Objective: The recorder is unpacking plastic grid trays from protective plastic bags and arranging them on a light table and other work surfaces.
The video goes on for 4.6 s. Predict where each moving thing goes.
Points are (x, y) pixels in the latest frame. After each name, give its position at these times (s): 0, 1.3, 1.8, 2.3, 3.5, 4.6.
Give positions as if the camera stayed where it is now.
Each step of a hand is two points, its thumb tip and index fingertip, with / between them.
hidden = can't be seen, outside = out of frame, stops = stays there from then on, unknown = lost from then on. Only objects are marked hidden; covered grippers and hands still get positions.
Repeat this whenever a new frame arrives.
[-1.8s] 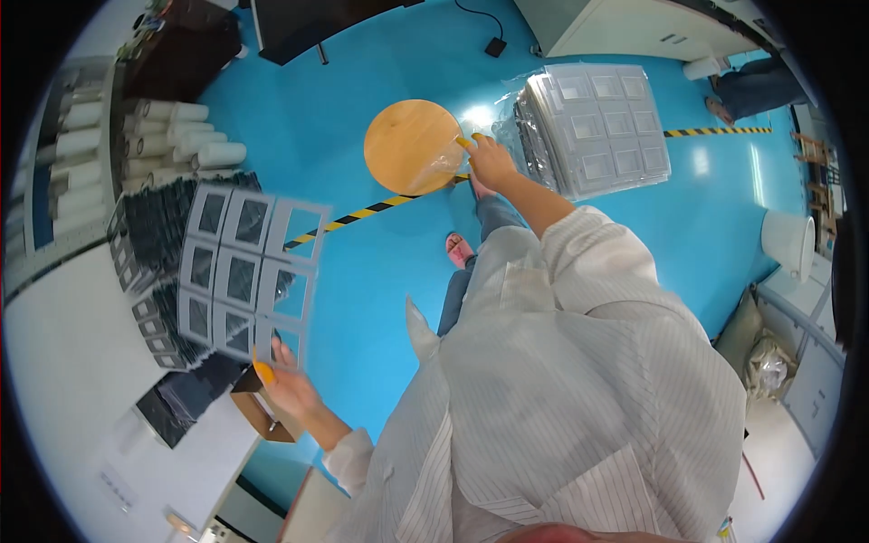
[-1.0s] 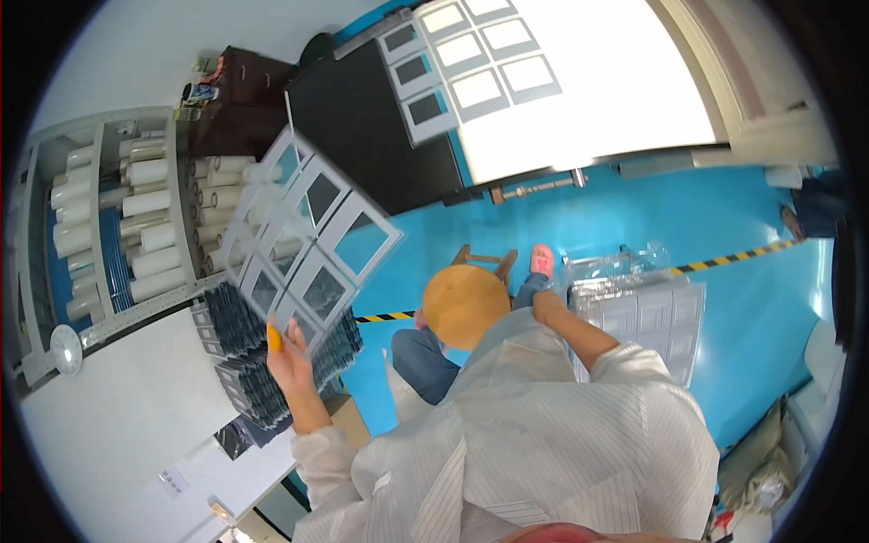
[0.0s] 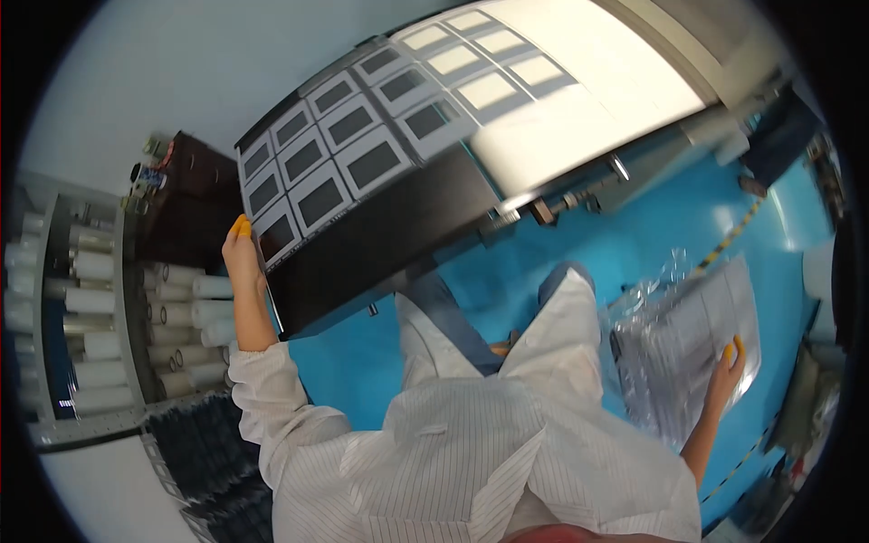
gray nine-window plastic grid sheet: (310, 160) (304, 138) (314, 137) (318, 141) (327, 146) (380, 282)
left hand: (244, 222)/(247, 213) (242, 224)/(236, 202) (264, 221)/(248, 195) (299, 239)/(260, 213) (319, 230)/(275, 199) (518, 386)/(535, 367)
right hand: (730, 348)/(737, 339) (665, 333)/(671, 331) (749, 313)/(762, 309) (751, 339)/(747, 355) (729, 390)/(727, 396) (559, 437)/(614, 426)

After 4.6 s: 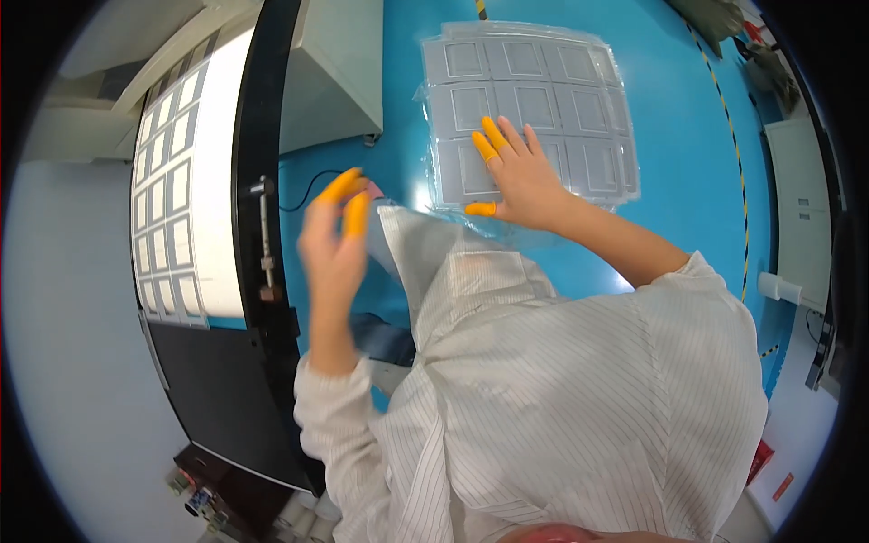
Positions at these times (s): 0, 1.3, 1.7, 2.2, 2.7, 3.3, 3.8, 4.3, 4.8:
gray nine-window plastic grid sheet: hidden (511, 150) (483, 172) (441, 229) (436, 240) (433, 251) (463, 247) (487, 247) (485, 278)
gray nine-window plastic grid sheet: (530, 109) (511, 145) (476, 171) (443, 225) (439, 236) (436, 247) (469, 243) (508, 231) (499, 109)
clear plastic protective film: hidden (512, 146) (484, 170) (442, 226) (438, 237) (434, 248) (465, 244) (501, 238) (493, 171)
left hand: (355, 205)/(346, 184) (395, 250)/(392, 242) (350, 208)/(338, 185) (423, 113)/(414, 93) (417, 147)/(414, 105) (420, 134)/(408, 118) (429, 146)/(410, 133) (431, 143)/(421, 131) (381, 245)/(351, 215)
right hand: (480, 197)/(487, 134) (593, 113)/(610, 97) (561, 111)/(563, 55) (490, 184)/(477, 99) (484, 202)/(450, 145) (473, 209)/(469, 109) (475, 177)/(435, 149) (473, 107)/(465, 116) (605, 25)/(598, 34)

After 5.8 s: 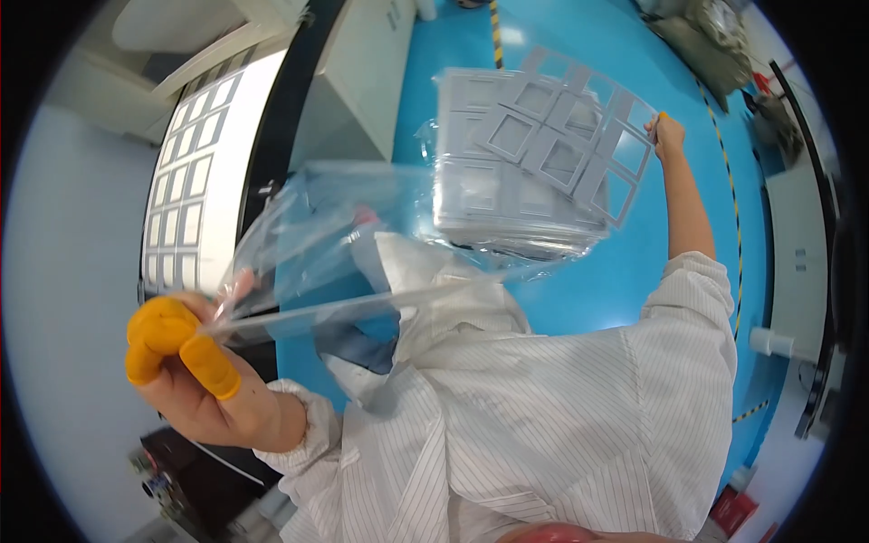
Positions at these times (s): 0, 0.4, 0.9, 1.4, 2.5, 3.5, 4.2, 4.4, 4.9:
gray nine-window plastic grid sheet: (360, 310) (296, 274) (308, 297) (347, 239) (350, 292) (202, 286) (173, 382) (170, 379) (165, 375)
clear plastic protective film: (346, 238) (272, 230) (213, 266) (246, 346) (233, 337) hidden hidden hidden hidden
left hand: (193, 340)/(169, 312) (222, 289)/(196, 280) (169, 339)/(154, 338) (357, 459)/(356, 459) (342, 247)/(327, 254) (417, 472)/(418, 476) (233, 429)/(206, 437) (226, 423)/(200, 432) (221, 413)/(195, 422)
right hand: (659, 116)/(655, 120) (458, 131)/(435, 111) (367, 229)/(322, 209) (367, 144)/(336, 121) (346, 181)/(332, 179) (187, 160)/(181, 172) (232, 304)/(225, 292) (282, 229)/(280, 223) (436, 188)/(426, 168)

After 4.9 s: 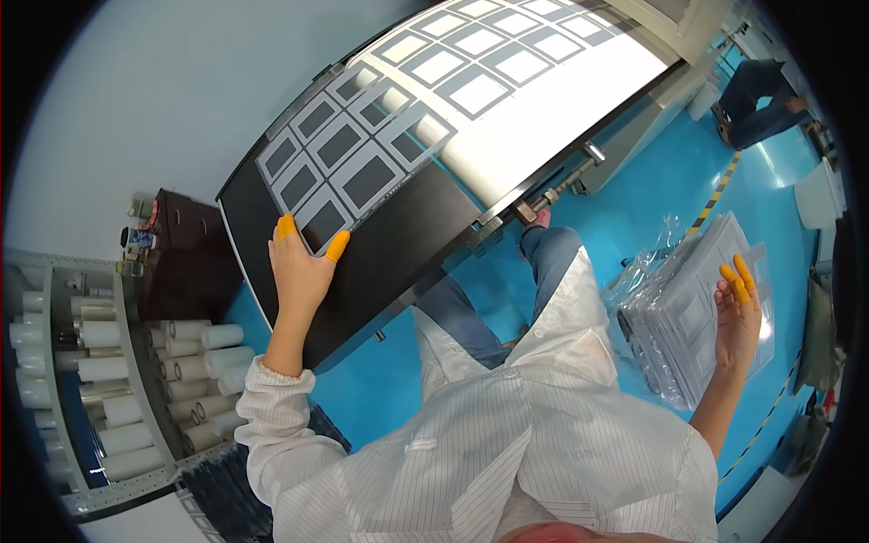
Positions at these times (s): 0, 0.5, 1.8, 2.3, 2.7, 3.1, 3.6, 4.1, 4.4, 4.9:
gray nine-window plastic grid sheet: (337, 143) (374, 124) (446, 80) (446, 80) (446, 80) (446, 80) (446, 80) hidden hidden hidden
gray nine-window plastic grid sheet: (713, 305) (713, 305) (630, 184) (392, 139) (298, 169) (329, 147) (331, 137) (318, 135) (348, 147) (348, 147)
gray nine-window plastic grid sheet: hidden hidden (702, 304) (702, 304) (702, 304) (705, 309) (689, 330) (693, 359) (671, 407) (652, 423)
clear plastic protective film: hidden hidden hidden hidden hidden hidden hidden (705, 379) (692, 457) (659, 483)
left hand: (342, 240)/(294, 221) (338, 226)/(296, 205) (622, 358)/(640, 310) (279, 254)/(289, 218) (240, 242)/(248, 224) (265, 214)/(261, 202) (270, 198)/(257, 191) (267, 216)/(254, 202) (687, 423)/(690, 405) (695, 457)/(701, 454)
right hand: (743, 280)/(737, 259) (796, 400)/(800, 393) (744, 364)/(748, 353) (767, 329)/(770, 327) (763, 315)/(764, 324) (757, 331)/(755, 337) (751, 358)/(756, 356) (766, 401)/(772, 402) (751, 424)/(757, 436) (732, 457)/(734, 449)

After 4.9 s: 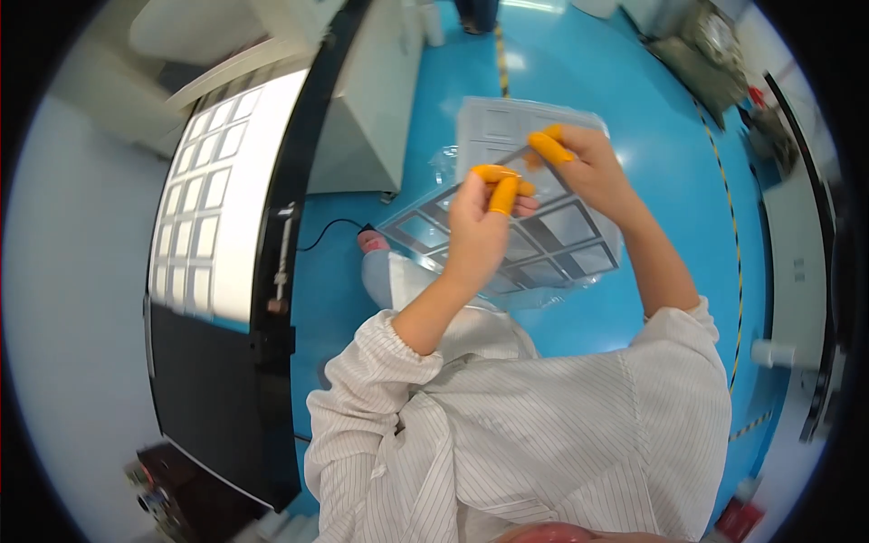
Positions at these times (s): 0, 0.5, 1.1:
gray nine-window plastic grid sheet: (516, 231) (420, 153) (195, 300)
clear plastic protective film: (513, 233) (338, 335) (345, 452)
left hand: (503, 183)/(507, 176) (351, 432)/(347, 424) (366, 463)/(367, 457)
right hand: (544, 146)/(538, 143) (488, 3)/(477, 5) (213, 243)/(214, 244)

